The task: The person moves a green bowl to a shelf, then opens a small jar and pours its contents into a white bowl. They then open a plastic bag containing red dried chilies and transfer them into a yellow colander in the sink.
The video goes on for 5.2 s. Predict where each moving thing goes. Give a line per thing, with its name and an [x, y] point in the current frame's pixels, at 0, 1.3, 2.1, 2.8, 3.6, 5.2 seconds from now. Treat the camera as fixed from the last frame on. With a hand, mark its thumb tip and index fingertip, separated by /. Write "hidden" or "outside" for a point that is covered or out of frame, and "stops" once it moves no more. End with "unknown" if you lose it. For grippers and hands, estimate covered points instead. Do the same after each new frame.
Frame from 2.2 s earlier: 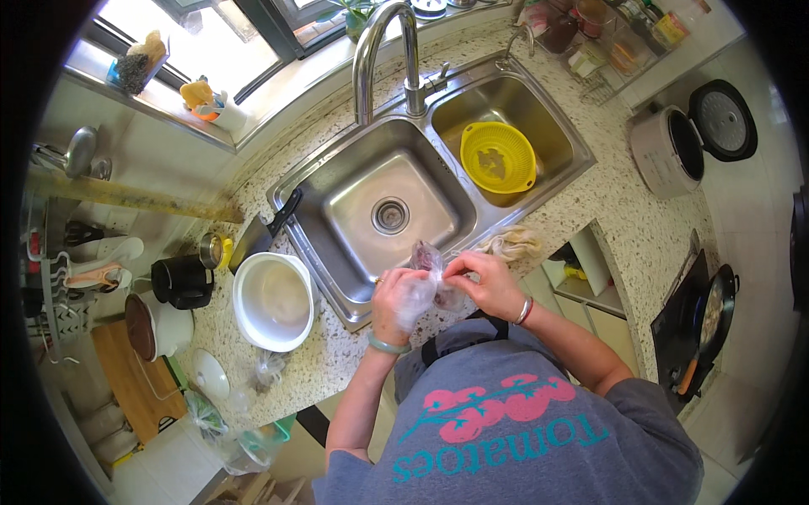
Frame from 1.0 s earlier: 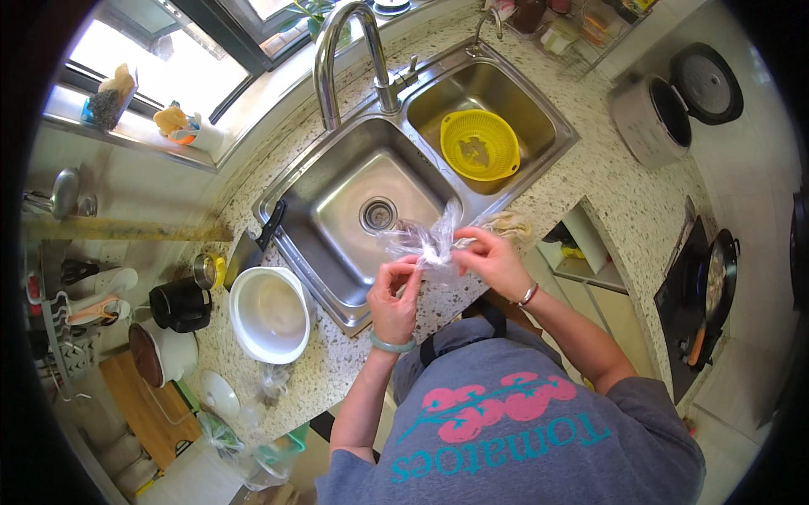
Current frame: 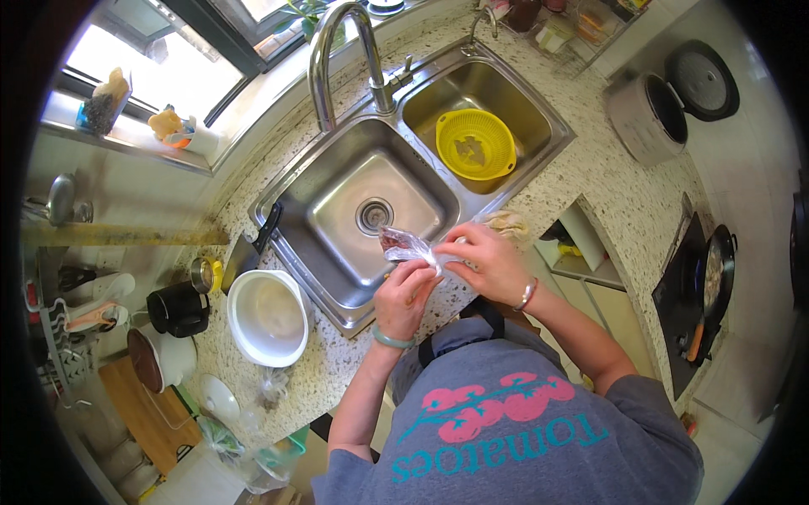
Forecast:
clear plastic bag of dried red chilies: [410, 247] [454, 253] [456, 261] [454, 254] [479, 213] [448, 231]
small bunch of dried red chilies: hidden hidden hidden hidden [499, 201] [472, 149]
left hand: [437, 280]/[432, 273] [442, 279]/[430, 267] [435, 273]/[422, 249] [434, 242]/[436, 236] [456, 188]/[459, 183] [402, 267]/[391, 255]
right hand: [452, 264]/[446, 250] [486, 250]/[480, 231] [471, 261]/[458, 254] [465, 251]/[459, 238] [504, 195]/[496, 197] [491, 202]/[490, 193]

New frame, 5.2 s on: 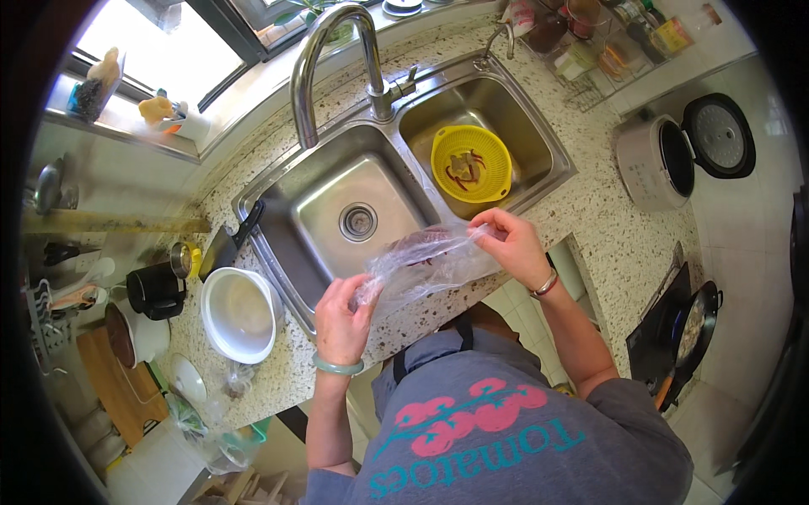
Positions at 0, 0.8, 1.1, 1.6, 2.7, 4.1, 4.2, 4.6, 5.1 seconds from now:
clear plastic bag of dried red chilies: [423, 261] [419, 275] [420, 272] [429, 263] [387, 297] [342, 249] [342, 247] [350, 261] [358, 276]
left hand: [372, 291]/[363, 277] [396, 283]/[400, 277] [396, 280]/[404, 274] [406, 263]/[406, 256] [396, 303]/[382, 297] [356, 254]/[373, 250] [358, 257]/[366, 252] [370, 314]/[384, 300] [366, 300]/[370, 289]
right hand: [472, 237]/[474, 226] [428, 271]/[429, 270] [437, 260]/[438, 261] [483, 210]/[489, 201] [407, 303]/[392, 298] [394, 319]/[386, 282] [398, 319]/[387, 289] [382, 330]/[371, 321] [373, 293]/[372, 291]

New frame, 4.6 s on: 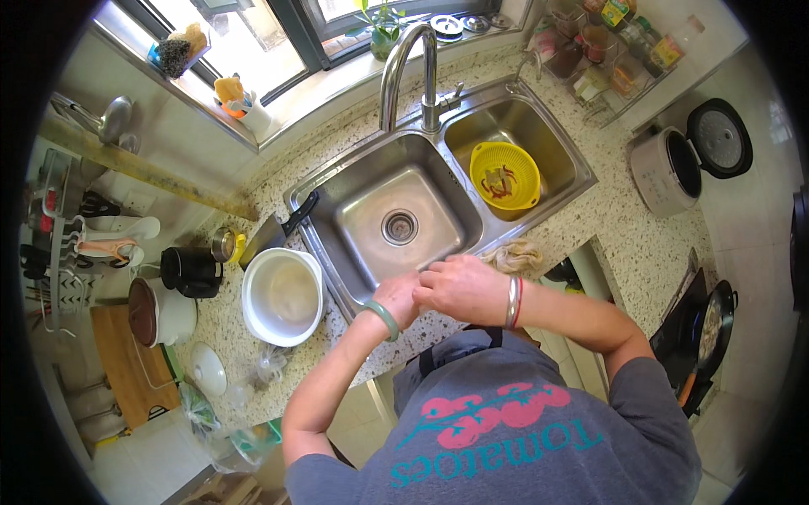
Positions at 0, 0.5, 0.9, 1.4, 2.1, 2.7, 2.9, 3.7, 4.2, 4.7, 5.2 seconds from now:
clear plastic bag of dried red chilies: [403, 244] [409, 261] [412, 257] [383, 290] [341, 349] [314, 391] [303, 401] [298, 403] [274, 377] stops
larger clear plastic bag: [271, 364] [271, 364] [271, 364] [271, 364] [271, 364] [271, 364] [271, 364] [271, 370] [341, 349] [370, 333] [401, 302]
left hand: [417, 299]/[430, 287] [415, 283]/[418, 275] [411, 279]/[405, 265] [397, 313]/[390, 296] [360, 366]/[346, 362] [342, 401]/[316, 397] [329, 410]/[307, 404] [292, 402]/[289, 405] [288, 390]/[269, 394] [370, 343]/[364, 331] [395, 322]/[390, 319]
right hand: [435, 303]/[424, 294] [423, 274]/[421, 275] [423, 289]/[433, 278] [401, 312]/[407, 303] [365, 362]/[367, 354] [335, 403]/[343, 397] [332, 406]/[341, 399] [286, 363]/[278, 361] [349, 349]/[348, 343] [379, 339]/[362, 322] [420, 280]/[416, 278]

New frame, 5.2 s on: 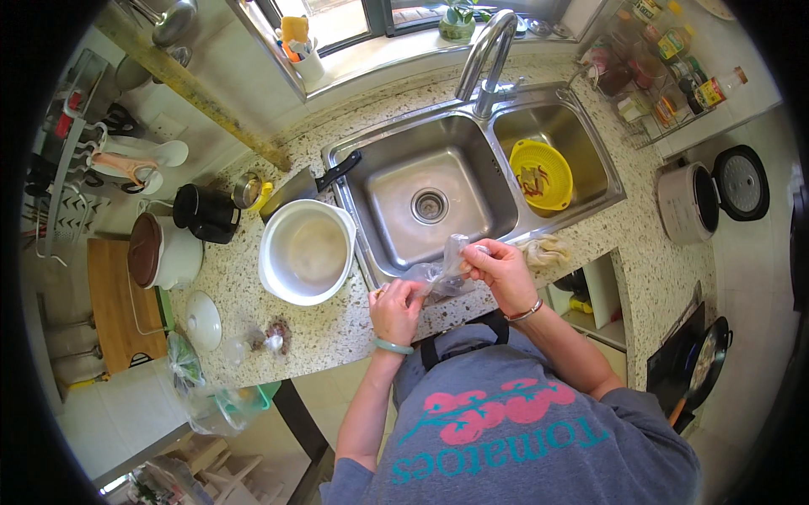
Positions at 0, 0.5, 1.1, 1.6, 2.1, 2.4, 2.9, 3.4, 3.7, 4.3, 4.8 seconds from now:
larger clear plastic bag: [437, 274] [433, 266] [431, 282] [434, 288] [431, 292] [418, 291] [401, 303] [393, 315] [389, 311] [381, 319] [362, 324]
left hand: [422, 295]/[418, 291] [433, 289]/[424, 290] [425, 292]/[415, 280] [411, 301]/[408, 289] [409, 306]/[400, 311] [392, 316]/[393, 302] [374, 329]/[379, 308] [363, 330]/[358, 308] [336, 327]/[344, 315] [335, 330]/[338, 317] [316, 337]/[315, 326]
right hand: [466, 252]/[460, 251] [445, 283]/[447, 269] [459, 289]/[463, 284] [462, 275]/[464, 269] [476, 287]/[475, 275] [442, 310]/[427, 301] [426, 329]/[407, 316] [423, 308]/[411, 268] [430, 295]/[428, 290] [408, 324]/[391, 311] [400, 311]/[398, 303]

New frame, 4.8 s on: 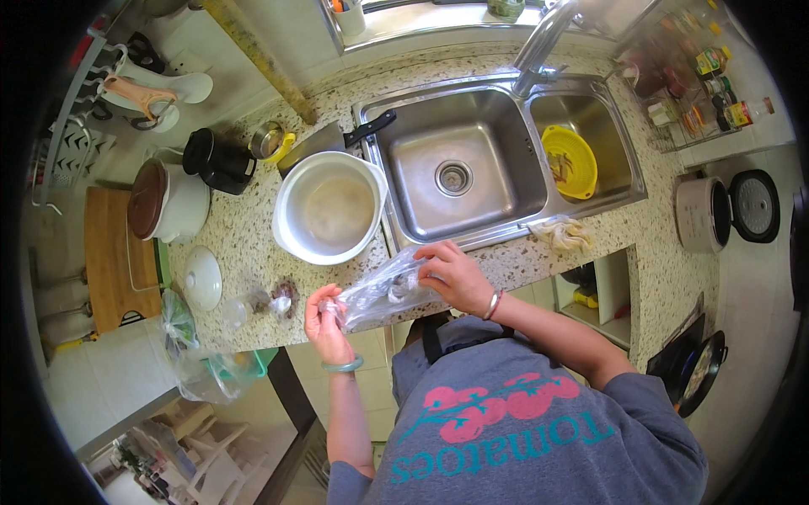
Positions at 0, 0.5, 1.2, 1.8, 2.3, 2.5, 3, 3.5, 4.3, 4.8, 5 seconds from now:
larger clear plastic bag: [382, 290] [372, 298] [365, 292] stops
clear plastic bag of star anise: [408, 280] [432, 254] [471, 246] [487, 240] [482, 226] [502, 235] [511, 220] [508, 241] [504, 231] [514, 247] [511, 250]
left hand: [330, 301]/[330, 288] [323, 304]/[326, 279] [466, 263]/[461, 242] [478, 238]/[467, 226] [442, 216]/[438, 210] [481, 229]/[480, 222] [532, 257]/[549, 212] [526, 275]/[540, 232] [440, 200]/[443, 198] [498, 243]/[472, 207] [504, 239]/[493, 210]
right hand: [425, 279]/[423, 271] [459, 247]/[453, 250] [498, 256]/[494, 227] [505, 253]/[509, 238] [514, 245]/[518, 228] [507, 242]/[513, 221] [529, 229]/[521, 225] [528, 230]/[518, 233] [550, 223]/[545, 226] [551, 203]/[540, 210] [545, 204]/[534, 210]

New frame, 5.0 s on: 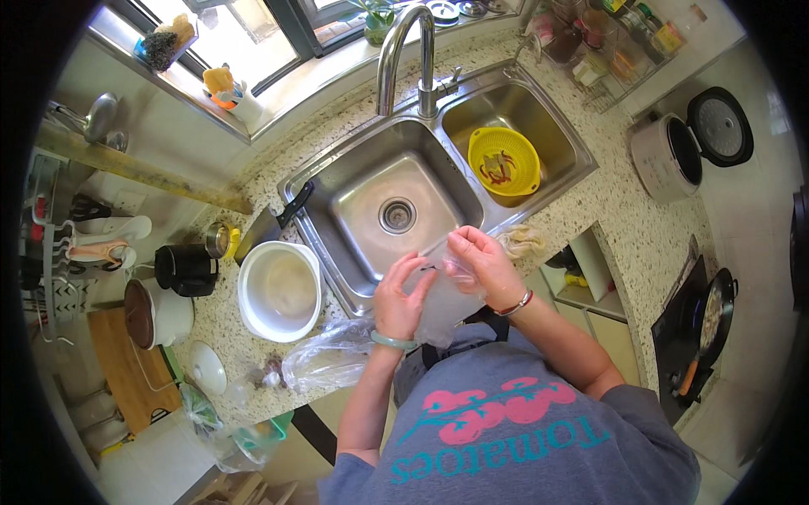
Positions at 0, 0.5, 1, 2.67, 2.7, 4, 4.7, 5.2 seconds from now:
clear plastic bag of star anise: [439, 290] [446, 308] [442, 285] [429, 281] [430, 280] [449, 274] [440, 266] [435, 265]
few brown star anise pieces: hidden hidden hidden [468, 250] [470, 249] hidden [476, 228] [470, 229]
left hand: [433, 278]/[416, 254] [432, 267]/[444, 248] [428, 282]/[432, 252] [399, 262]/[425, 246] [400, 259]/[427, 244] [436, 241]/[446, 226] [432, 241]/[433, 223] [417, 234]/[429, 222]
right hand: [454, 238]/[448, 245] [452, 264]/[432, 261] [471, 232]/[470, 212] [445, 259]/[436, 245] [446, 258]/[438, 244] [472, 235]/[458, 222] [455, 233]/[452, 228] [469, 208]/[453, 216]

